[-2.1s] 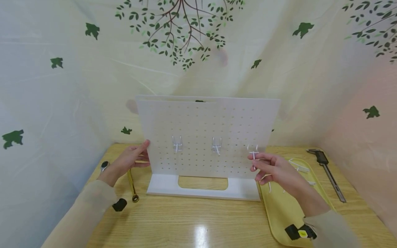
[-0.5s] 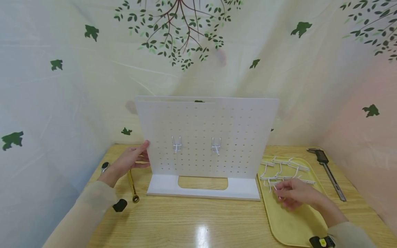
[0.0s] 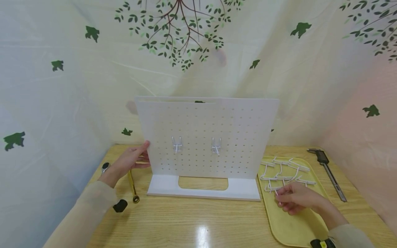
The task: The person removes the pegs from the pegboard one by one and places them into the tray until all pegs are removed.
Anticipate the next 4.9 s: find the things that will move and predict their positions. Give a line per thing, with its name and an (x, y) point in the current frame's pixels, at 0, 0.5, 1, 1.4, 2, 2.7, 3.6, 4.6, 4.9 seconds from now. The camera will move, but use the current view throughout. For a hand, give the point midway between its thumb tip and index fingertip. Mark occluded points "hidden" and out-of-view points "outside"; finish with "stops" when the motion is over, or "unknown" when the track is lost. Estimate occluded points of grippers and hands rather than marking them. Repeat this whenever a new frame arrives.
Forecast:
right hand: (276, 199) (276, 199) (277, 200) (277, 197) (265, 180) (239, 159) (213, 151) stops

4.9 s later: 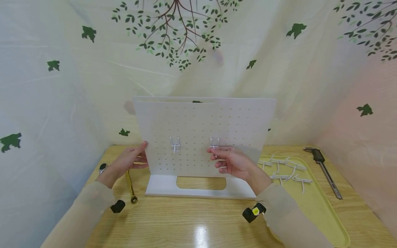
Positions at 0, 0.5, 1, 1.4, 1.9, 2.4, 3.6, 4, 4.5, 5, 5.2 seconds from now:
white pegboard hook: (215, 147) (216, 148) (221, 148) (229, 149) (248, 151) (272, 157) (291, 192) stops
right hand: (210, 152) (212, 153) (217, 154) (225, 155) (244, 159) (269, 168) (292, 201) (293, 200) (290, 189) (253, 157) (234, 152)

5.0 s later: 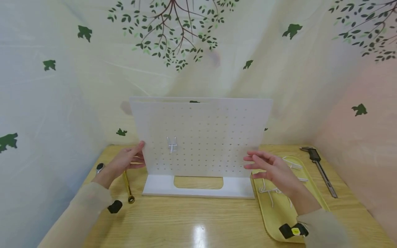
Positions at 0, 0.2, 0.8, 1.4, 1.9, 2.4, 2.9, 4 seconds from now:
white pegboard hook: (172, 145) (172, 145) (172, 145) (172, 144) (172, 145) (172, 145) (172, 145) (205, 155)
right hand: (250, 157) (231, 152) (177, 151) (167, 147) (168, 149) (168, 150) (167, 149) (203, 163)

